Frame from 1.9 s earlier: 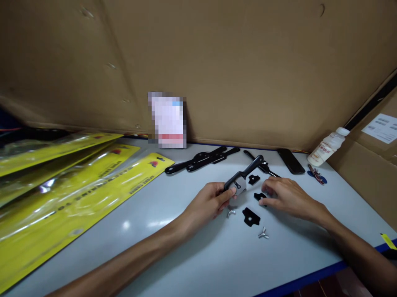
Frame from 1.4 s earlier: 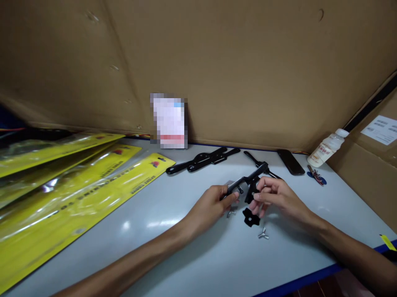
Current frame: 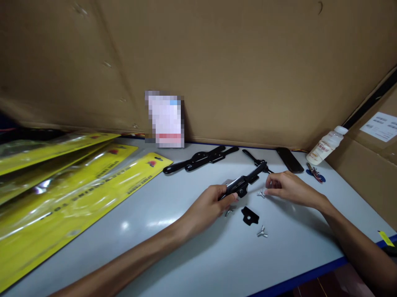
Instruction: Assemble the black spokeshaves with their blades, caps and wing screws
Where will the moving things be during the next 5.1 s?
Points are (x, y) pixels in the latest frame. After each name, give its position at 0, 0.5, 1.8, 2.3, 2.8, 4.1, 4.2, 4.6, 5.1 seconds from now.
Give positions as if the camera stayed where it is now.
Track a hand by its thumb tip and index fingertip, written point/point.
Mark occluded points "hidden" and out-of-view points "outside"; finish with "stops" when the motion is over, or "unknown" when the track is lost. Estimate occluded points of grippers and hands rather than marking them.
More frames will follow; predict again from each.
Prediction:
black spokeshave cap: (242, 191) (241, 191) (243, 196) (241, 199) (242, 198) (243, 188) (243, 188) (242, 189) (241, 185)
silver wing screw: (261, 195) hidden hidden hidden hidden hidden hidden hidden (264, 185)
left hand: (242, 195)/(235, 204) (243, 194)/(236, 204) (242, 199)/(234, 206) (244, 202)/(237, 210) (243, 199)/(237, 209) (241, 191)/(231, 205) (240, 191)/(232, 204) (242, 192)/(233, 204) (239, 187)/(235, 199)
right hand: (266, 192)/(266, 189) (263, 197)/(264, 200) (247, 192)/(239, 197) (244, 195)/(239, 201) (244, 193)/(239, 198) (241, 198)/(246, 195) (241, 199)/(247, 194) (242, 198)/(248, 196) (261, 176)/(257, 188)

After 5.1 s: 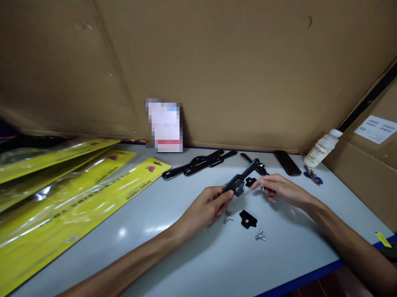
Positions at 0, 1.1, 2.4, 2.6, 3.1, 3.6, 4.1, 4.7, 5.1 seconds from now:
black spokeshave body: (234, 183) (239, 194) (237, 202) stops
black spokeshave cap: (238, 189) (242, 201) (241, 210) (242, 207) (242, 210) (241, 207) (243, 209) stops
silver wing screw: (262, 188) hidden (243, 210) (244, 205) (244, 205) (243, 204) (242, 209) stops
left hand: (236, 191)/(233, 202) (241, 201)/(234, 212) (244, 209)/(237, 220) (246, 206)/(237, 218) (246, 207)/(237, 219) stops
right hand: (258, 180)/(255, 191) (244, 197)/(244, 204) (241, 205)/(241, 205) (243, 197)/(245, 200) (240, 203)/(251, 212) (245, 205)/(241, 199) (250, 202)/(237, 210) (244, 206)/(246, 209) (242, 206)/(240, 215)

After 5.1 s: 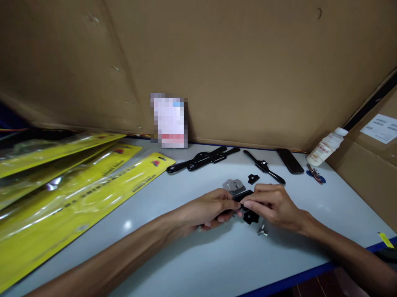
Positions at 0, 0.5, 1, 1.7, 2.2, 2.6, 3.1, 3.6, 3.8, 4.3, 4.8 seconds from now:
right hand: (245, 202)/(243, 210) (246, 202)/(250, 196) (253, 202)/(241, 209) (244, 202)/(251, 208) (249, 199)/(248, 199) (244, 200)/(257, 211) (249, 202)/(241, 199) (244, 211)/(244, 208) (241, 208)/(249, 217) (245, 204)/(249, 216) (249, 205)/(248, 186)

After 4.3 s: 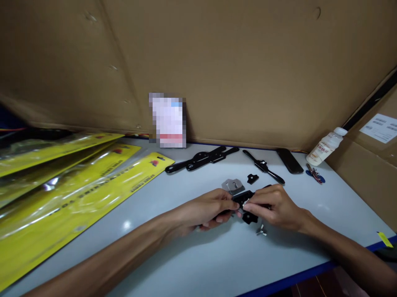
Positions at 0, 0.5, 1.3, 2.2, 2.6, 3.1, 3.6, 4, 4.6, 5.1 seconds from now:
left hand: (244, 207)/(238, 215) (240, 202)/(238, 214) (247, 203)/(234, 222) (246, 206)/(228, 217) (246, 209)/(227, 218) (246, 206)/(227, 217) (249, 208)/(228, 218) (249, 209)/(228, 218) (246, 205)/(229, 215) (245, 212)/(228, 221)
right hand: (244, 204)/(248, 216) (247, 205)/(247, 186) (242, 215)/(251, 197) (251, 202)/(247, 194) (240, 218)/(240, 194) (238, 215)/(239, 193) (246, 208)/(243, 206) (248, 204)/(241, 208) (254, 199)/(247, 198) (250, 216)/(243, 203)

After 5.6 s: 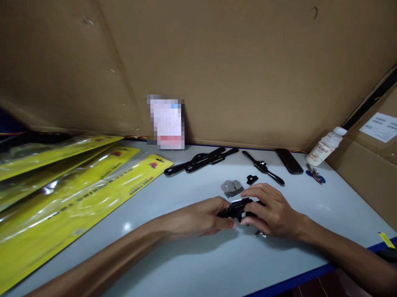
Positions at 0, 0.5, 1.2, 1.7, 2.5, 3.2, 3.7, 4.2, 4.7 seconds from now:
black spokeshave body: (237, 209) (248, 204) (257, 168) (254, 167) stops
black spokeshave cap: (240, 213) (246, 209) (260, 167) hidden hidden hidden hidden hidden hidden
silver wing screw: (243, 214) (246, 209) (260, 166) hidden hidden hidden hidden hidden hidden
black spokeshave body: (212, 158) (212, 158) (210, 159) (207, 169) (210, 158) (235, 180) (237, 185) (228, 181) (230, 182)
slotted steel blade: hidden hidden hidden hidden (239, 187) (241, 189) (234, 184) (226, 178) (227, 180)
black spokeshave cap: (252, 179) (252, 179) (252, 179) (252, 179) (252, 179) (252, 179) (252, 179) (252, 179) (244, 189)
left hand: (245, 225)/(224, 226) (241, 206)/(231, 224) (200, 171)/(203, 168) (206, 176)/(198, 179) (210, 165)/(206, 174) (234, 183)/(227, 194) (239, 185)/(236, 199) (228, 182)/(219, 193) (231, 183)/(221, 193)
right hand: (242, 221)/(247, 214) (251, 187)/(266, 204) (265, 175)/(271, 179) (261, 180)/(257, 179) (239, 191)/(246, 182) (240, 190)/(249, 191) (242, 190)/(248, 189) (263, 184)/(255, 183) (253, 191)/(247, 193)

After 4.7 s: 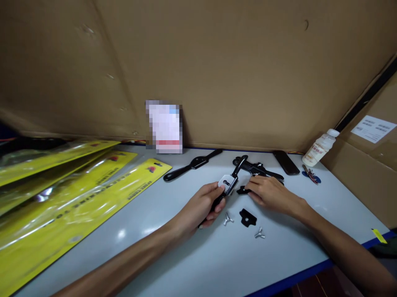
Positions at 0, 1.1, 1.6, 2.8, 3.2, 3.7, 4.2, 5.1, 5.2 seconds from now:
black spokeshave body: (229, 184) (237, 198) (237, 202) (226, 185) (229, 185) (233, 191) (234, 199) (235, 186) (236, 186)
slotted steel blade: (226, 182) (236, 195) (234, 197) (225, 181) (227, 183) (232, 188) hidden hidden hidden
black spokeshave cap: (243, 191) (254, 194) (241, 200) (254, 189) (253, 190) (252, 186) (237, 198) (231, 185) (231, 185)
left hand: (230, 185)/(221, 196) (237, 196)/(227, 209) (236, 196)/(232, 208) (225, 187)/(220, 193) (227, 187)/(222, 196) (231, 188)/(227, 199) (237, 193)/(232, 206) (237, 189)/(234, 202) (238, 190)/(235, 202)
right hand: (252, 192)/(246, 195) (251, 187)/(250, 186) (243, 190)/(241, 196) (262, 183)/(256, 184) (251, 193)/(252, 186) (254, 189)/(254, 185) (240, 190)/(241, 194) (239, 194)/(243, 201) (240, 193)/(242, 201)

